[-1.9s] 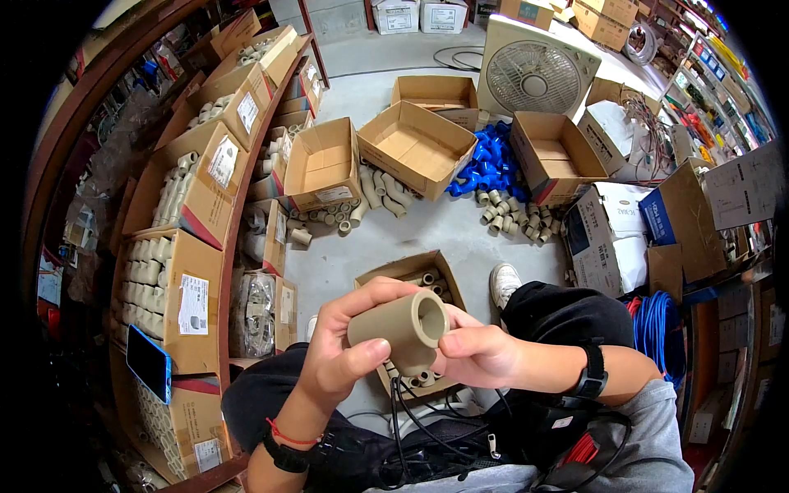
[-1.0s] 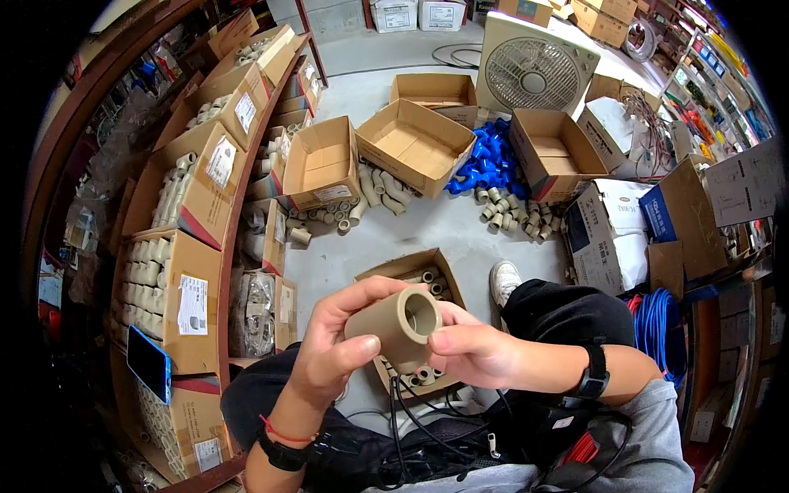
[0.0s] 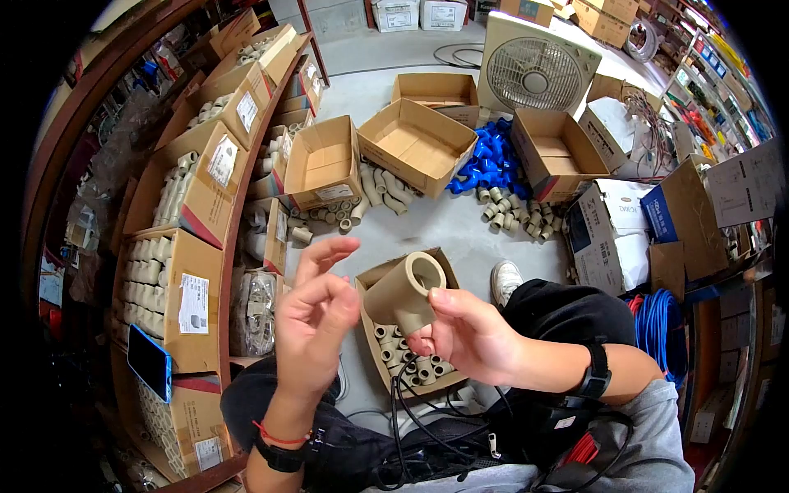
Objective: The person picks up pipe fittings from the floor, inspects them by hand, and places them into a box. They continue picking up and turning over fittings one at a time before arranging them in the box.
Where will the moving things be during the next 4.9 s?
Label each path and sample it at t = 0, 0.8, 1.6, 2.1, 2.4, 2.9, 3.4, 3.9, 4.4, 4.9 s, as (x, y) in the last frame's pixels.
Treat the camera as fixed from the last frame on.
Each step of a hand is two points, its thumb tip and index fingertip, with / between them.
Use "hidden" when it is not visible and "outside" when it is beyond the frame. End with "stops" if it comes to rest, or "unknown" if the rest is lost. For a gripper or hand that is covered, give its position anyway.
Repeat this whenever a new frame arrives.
beige plastic tee pipe fitting: (404, 292) (405, 293) (404, 293) (407, 291) (404, 290) (401, 292) (386, 278) (389, 294) (382, 291) hidden
left hand: (354, 292)/(353, 312) (351, 311)/(368, 271) (351, 320)/(364, 249) (355, 325)/(352, 235) (391, 318)/(364, 237) (403, 324)/(389, 271) (357, 280)/(381, 274) (374, 301)/(389, 275) (391, 301)/(378, 277) (301, 264)/(319, 259)
right hand: (432, 290)/(403, 302) (427, 289)/(401, 303) (429, 288)/(405, 303) (431, 284)/(406, 301) (431, 281)/(399, 297) (429, 274)/(405, 305) (427, 297)/(428, 267) (411, 325)/(407, 283) (413, 311)/(410, 286) (402, 303)/(402, 287)

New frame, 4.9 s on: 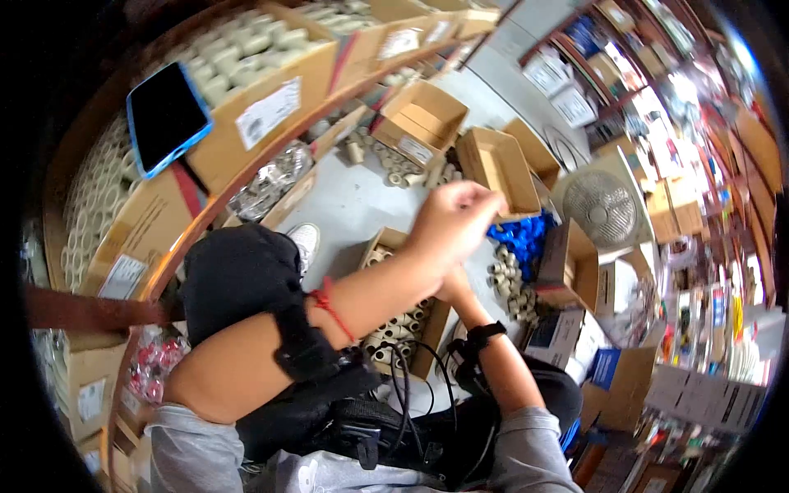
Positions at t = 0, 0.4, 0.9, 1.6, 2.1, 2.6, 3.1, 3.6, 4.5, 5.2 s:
beige plastic tee pipe fitting: (355, 152) (355, 152) (355, 152) (355, 152) (355, 152) (358, 155) (380, 167) (432, 239) (414, 254) (422, 265)
left hand: (498, 199)/(504, 209) (489, 170)/(489, 190) (475, 155)/(482, 169) (386, 165)/(385, 177) (352, 185)/(346, 170) (363, 163)/(360, 141) (393, 172)/(375, 165) (431, 249)/(438, 227) (387, 232)/(394, 221) (383, 232)/(393, 231)
right hand: (417, 280)/(426, 268) (401, 286)/(408, 274) (402, 285)/(410, 268) (456, 283)/(467, 266) (444, 273)/(471, 254) (444, 270)/(469, 254) (444, 270)/(469, 255) (447, 241)/(445, 246) (412, 267)/(426, 260) (419, 277)/(433, 268)

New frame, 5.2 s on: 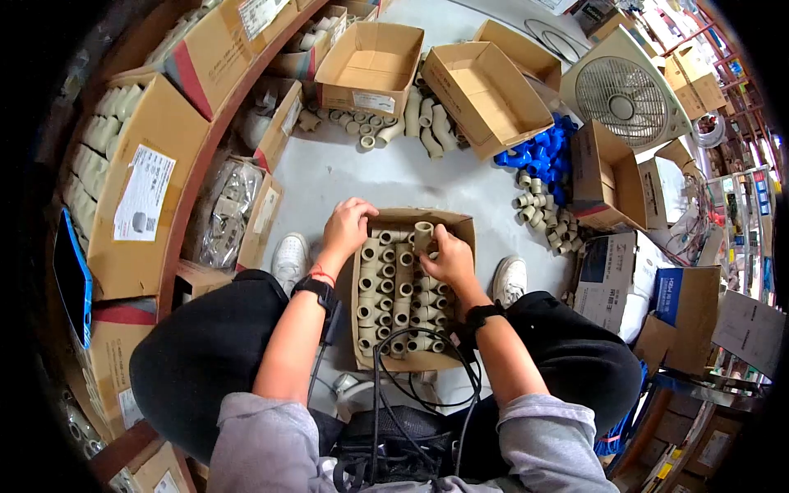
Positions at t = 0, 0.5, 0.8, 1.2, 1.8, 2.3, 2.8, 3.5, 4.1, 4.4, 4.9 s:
beige plastic tee pipe fitting: (308, 121) (308, 121) (308, 121) (308, 121) (308, 121) (308, 121) (323, 103) (522, 217) (503, 345) (498, 370) (512, 379)
left hand: (363, 220)/(373, 214) (364, 224)/(372, 216) (366, 220)/(373, 215) (359, 178)/(362, 170) (319, 145)/(317, 137) (308, 139)/(307, 133) (325, 108)/(325, 112) (497, 253)/(534, 274) (453, 364)/(521, 310) (429, 364)/(506, 327) (458, 414)/(521, 343)
right hand: (424, 255)/(437, 239) (432, 332)/(434, 323) (422, 336)/(429, 325) (439, 204)/(447, 199) (419, 184)/(425, 191) (425, 179)/(431, 185) (445, 171)/(448, 174) (598, 187)/(566, 183) (629, 347)/(596, 309) (635, 368)/(612, 324) (633, 382)/(612, 337)

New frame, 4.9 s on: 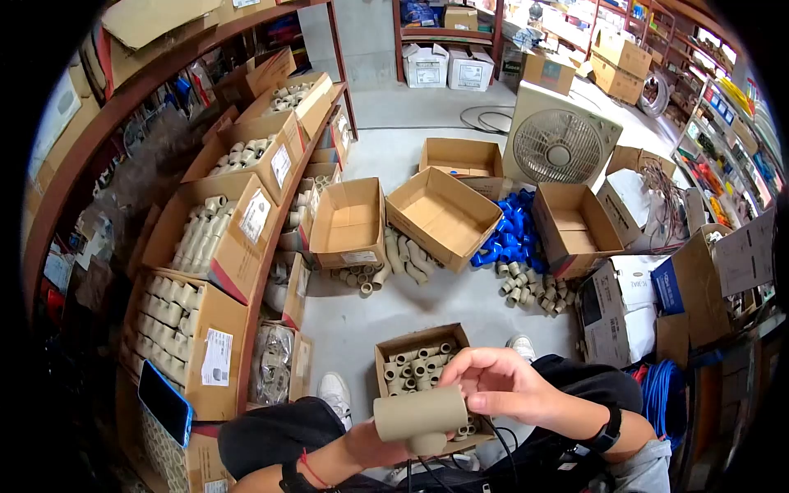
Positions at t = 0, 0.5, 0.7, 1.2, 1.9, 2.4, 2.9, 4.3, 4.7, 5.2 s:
beige plastic tee pipe fitting: (420, 415) (416, 416) (414, 415) (411, 416) (411, 418) (410, 417) (410, 418) (413, 394) (413, 384) (406, 363)
left hand: (390, 431)/(449, 401) (444, 443)/(444, 425) (433, 449)/(444, 411) (385, 447)/(440, 398) (371, 413)/(436, 398) (373, 413)/(437, 396) (421, 435)/(443, 399) (384, 413)/(429, 375) (390, 390)/(429, 381) (402, 371)/(423, 380)
right hand: (467, 404)/(445, 384) (462, 412)/(439, 387) (460, 414)/(438, 386) (460, 422)/(435, 388) (462, 427)/(438, 392) (462, 427)/(437, 391) (461, 420)/(433, 389) (436, 435)/(425, 370) (435, 406)/(431, 377) (428, 382)/(424, 363)

